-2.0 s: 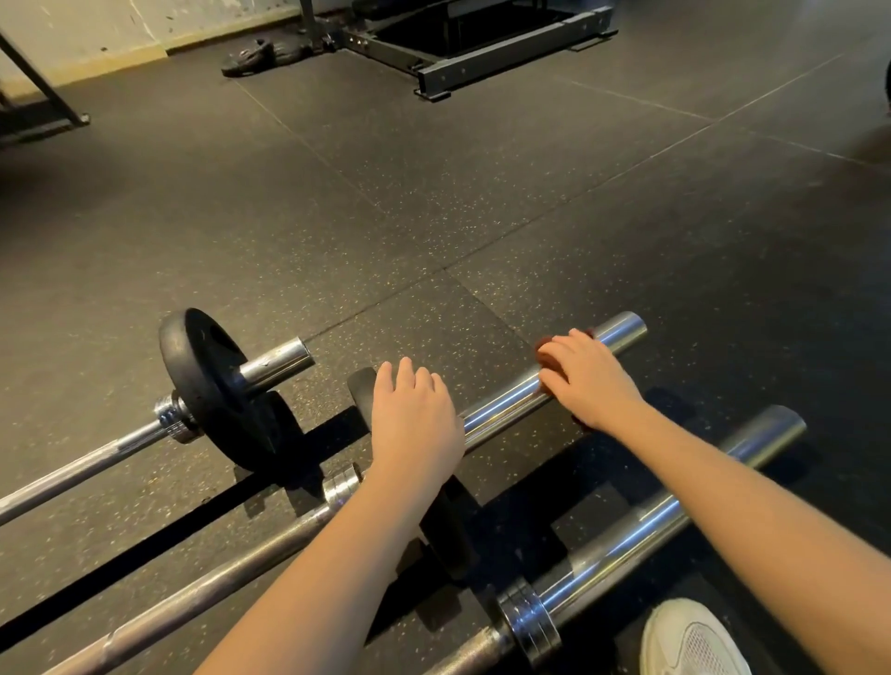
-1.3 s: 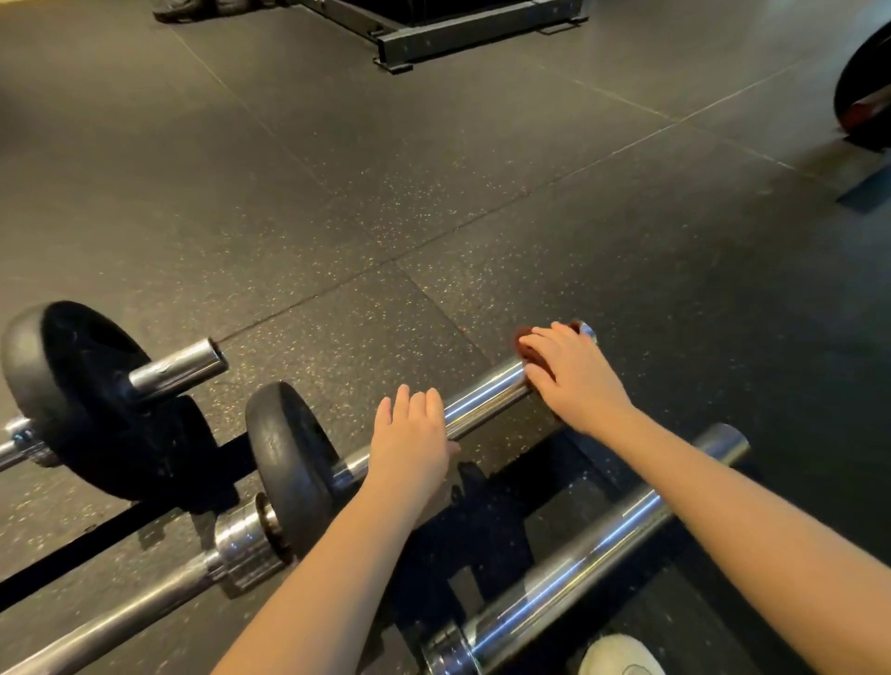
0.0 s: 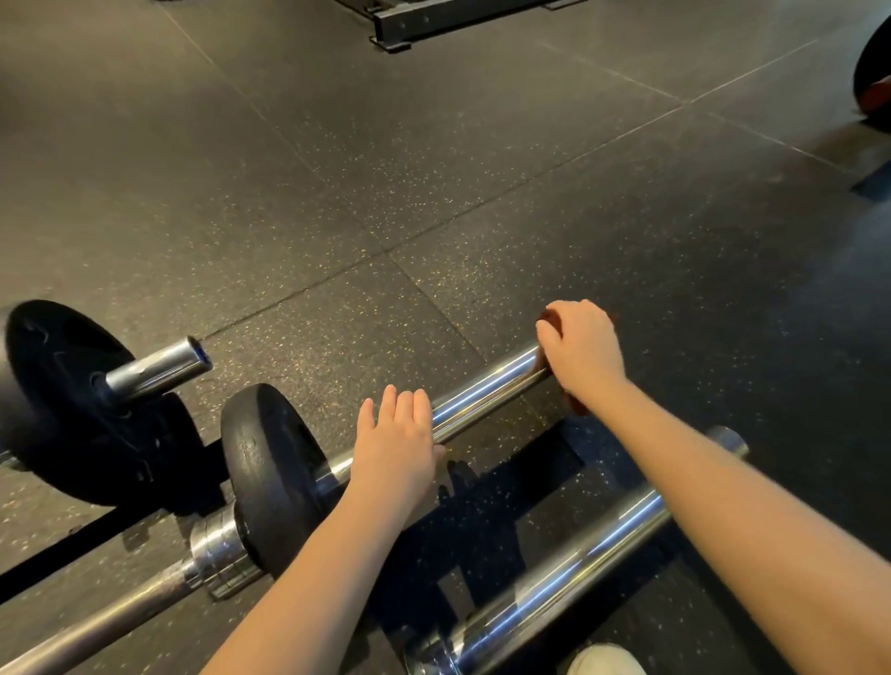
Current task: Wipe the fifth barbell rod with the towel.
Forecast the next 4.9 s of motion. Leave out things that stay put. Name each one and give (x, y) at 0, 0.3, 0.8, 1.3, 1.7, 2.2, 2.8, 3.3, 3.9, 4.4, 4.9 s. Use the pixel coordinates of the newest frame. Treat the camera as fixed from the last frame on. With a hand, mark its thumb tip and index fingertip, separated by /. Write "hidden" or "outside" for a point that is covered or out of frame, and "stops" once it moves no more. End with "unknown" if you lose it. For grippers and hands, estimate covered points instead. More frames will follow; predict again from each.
reddish-brown towel: (560, 338) (560, 339) (554, 343) (504, 391) (477, 405) (462, 409) (411, 444) (387, 460) (415, 446) (437, 430) (503, 386)
left hand: (444, 436)/(421, 381) (444, 435)/(421, 382) (443, 435)/(421, 383) (418, 440)/(417, 381) (389, 455)/(388, 421) (266, 431)/(270, 385) (250, 440)/(235, 390) (248, 439)/(236, 389) (271, 434)/(246, 389) (310, 422)/(277, 384) (396, 451)/(377, 418)
right hand: (541, 320)/(543, 320) (531, 339)/(535, 319) (517, 335)/(528, 324) (474, 394)/(474, 365) (444, 417)/(445, 382) (424, 388)/(441, 383) (385, 455)/(384, 424) (335, 426)/(350, 434) (390, 418)/(385, 409) (393, 440)/(402, 413) (482, 394)/(475, 364)

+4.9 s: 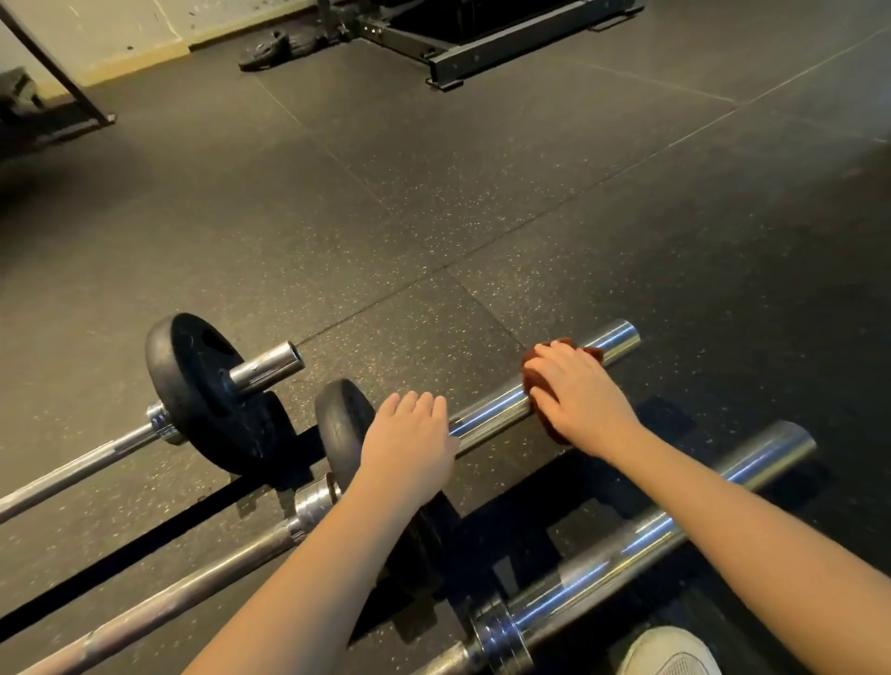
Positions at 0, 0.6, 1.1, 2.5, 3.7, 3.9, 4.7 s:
reddish-brown towel: (554, 379) (591, 361) (578, 377) (484, 421) (369, 440) (323, 429) (261, 365)
left hand: (460, 430)/(443, 404) (500, 440)/(486, 384) (498, 439)/(485, 384) (356, 407)/(345, 366) (234, 500)/(229, 428) (171, 504)/(165, 431) (170, 349)/(157, 314)
right hand: (535, 385)/(528, 360) (565, 363)/(564, 343) (558, 374)/(555, 344) (458, 426)/(456, 393) (330, 406)/(327, 373) (275, 393)/(270, 364) (232, 338)/(247, 332)

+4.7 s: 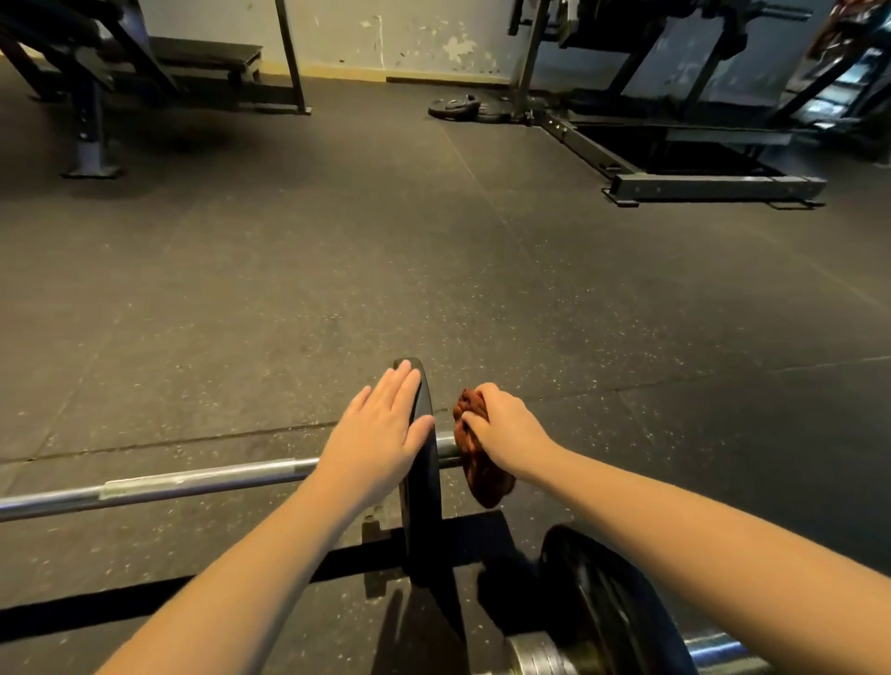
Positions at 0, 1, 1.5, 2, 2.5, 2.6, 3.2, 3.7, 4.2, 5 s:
reddish-brown towel: (480, 448) (473, 443) (467, 451) (462, 449) (475, 444) (474, 441) (466, 462) (463, 478) (466, 462) (484, 475)
left hand: (431, 408)/(417, 359) (419, 415)/(411, 367) (417, 412)/(409, 367) (425, 417)/(416, 368) (418, 418)/(408, 381) (421, 393)/(411, 371) (425, 410)/(416, 372) (433, 455)/(419, 411) (437, 438)/(421, 387) (437, 446)/(418, 392)
right hand: (466, 409)/(474, 405) (438, 433)/(448, 419) (456, 426)/(458, 422) (457, 415)/(462, 416) (435, 448)/(447, 419) (440, 448)/(445, 416) (466, 423)/(473, 422) (461, 434)/(476, 436) (455, 449)/(467, 442) (435, 459)/(450, 445)

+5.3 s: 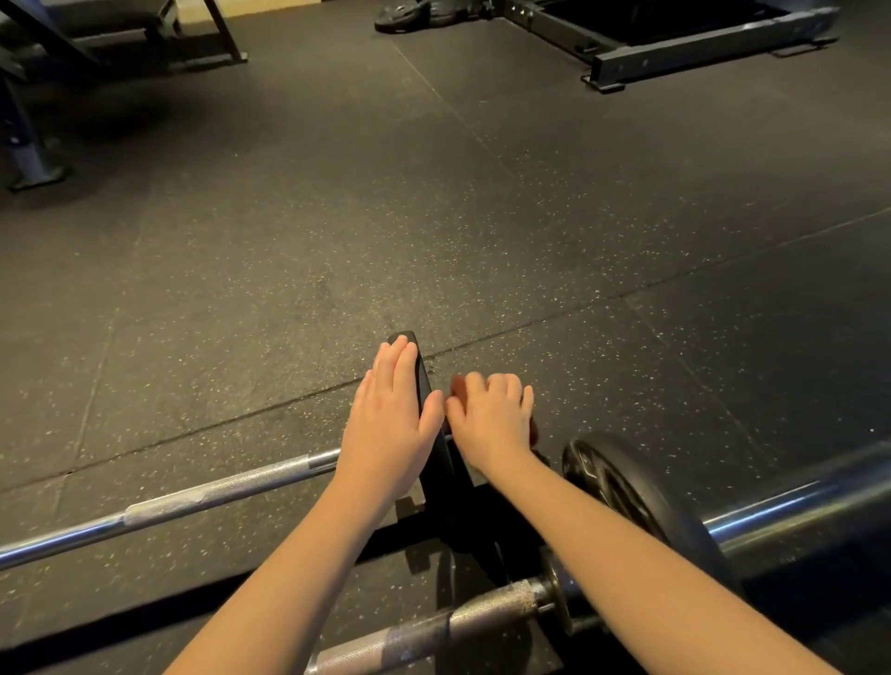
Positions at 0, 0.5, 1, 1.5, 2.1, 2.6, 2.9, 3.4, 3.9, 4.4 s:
reddish-brown towel: (487, 411) (501, 384) (465, 407) (488, 411) (471, 419) (494, 400) (485, 405) (467, 402) (469, 401) (489, 405)
left hand: (437, 390)/(411, 340) (426, 376)/(404, 332) (420, 371)/(402, 330) (421, 383)/(402, 338) (423, 373)/(403, 333) (417, 367)/(401, 328) (412, 354)/(397, 318) (411, 355)/(397, 317) (410, 352)/(397, 315) (416, 362)/(401, 323)
right hand: (455, 393)/(472, 378) (495, 340)/(511, 335) (450, 398)/(449, 376) (485, 381)/(492, 371) (467, 401)/(461, 377) (500, 379)/(501, 363) (490, 385)/(485, 364) (462, 385)/(460, 375) (463, 404)/(459, 367) (492, 398)/(481, 376)

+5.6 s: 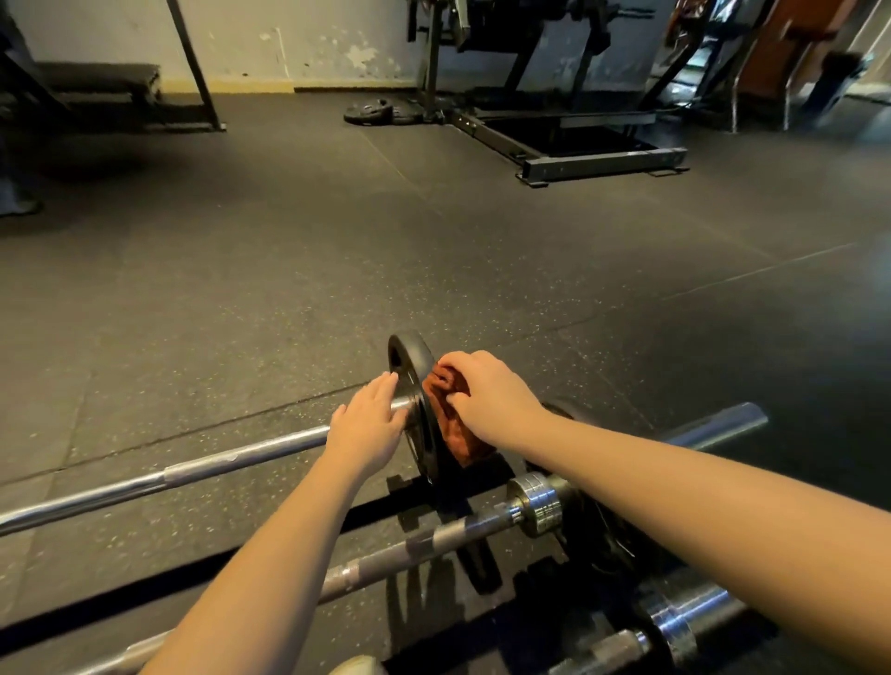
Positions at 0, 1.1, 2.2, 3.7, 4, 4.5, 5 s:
reddish-brown towel: (454, 412) (361, 404) (364, 417) (323, 460) (293, 481) (313, 463) (317, 453)
left hand: (401, 406)/(394, 371) (317, 442)/(314, 404) (320, 457)/(314, 423) (213, 486)/(203, 486) (199, 490)/(203, 471) (199, 484)/(206, 470) (201, 488)/(208, 477)
right hand: (449, 392)/(436, 366) (344, 388)/(349, 375) (359, 418)/(354, 399) (319, 441)/(321, 425) (291, 459)/(284, 449) (306, 442)/(308, 428) (295, 450)/(303, 433)

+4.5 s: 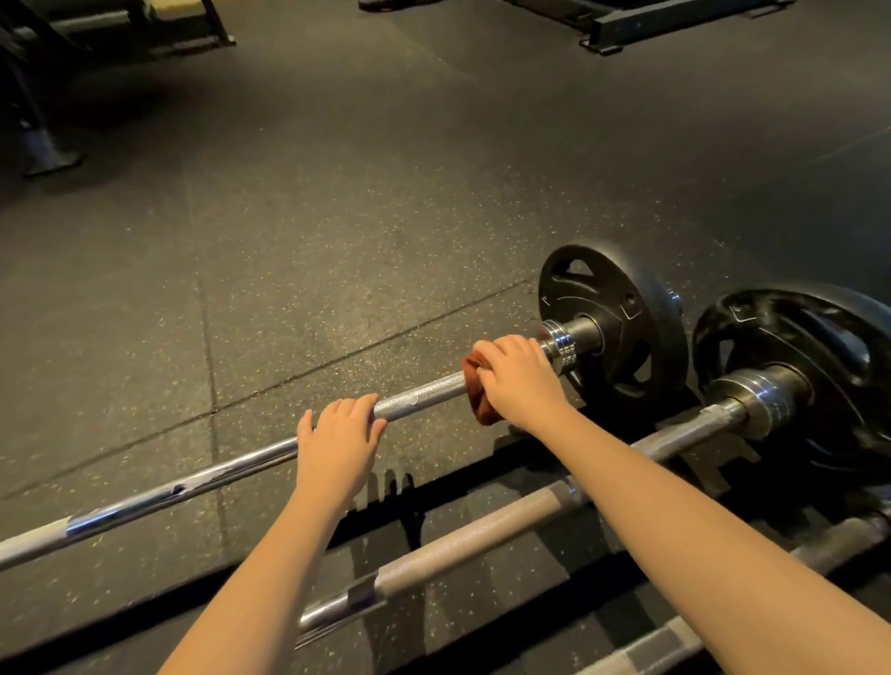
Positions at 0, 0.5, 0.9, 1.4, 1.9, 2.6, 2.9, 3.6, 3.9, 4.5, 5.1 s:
reddish-brown towel: (487, 384) (491, 373) (464, 383) (416, 402) (410, 423) (417, 417) (427, 414) (462, 400) (488, 393) (469, 389) (474, 385)
left hand: (379, 415)/(376, 401) (381, 418)/(379, 408) (355, 423)/(345, 430) (357, 422)/(348, 430) (357, 430)/(347, 436) (357, 432)/(347, 442) (358, 430)/(348, 442) (375, 414)/(375, 382) (385, 417)/(381, 395) (386, 416)/(381, 403) (390, 415)/(385, 412)
right hand: (477, 363)/(472, 349) (469, 372)/(468, 355) (448, 386)/(445, 368) (395, 414)/(400, 399) (380, 374)/(395, 385) (386, 375)/(394, 376) (419, 379)/(427, 382) (459, 374)/(461, 374) (480, 368)/(484, 367) (465, 400)/(455, 379) (465, 377)/(467, 368)

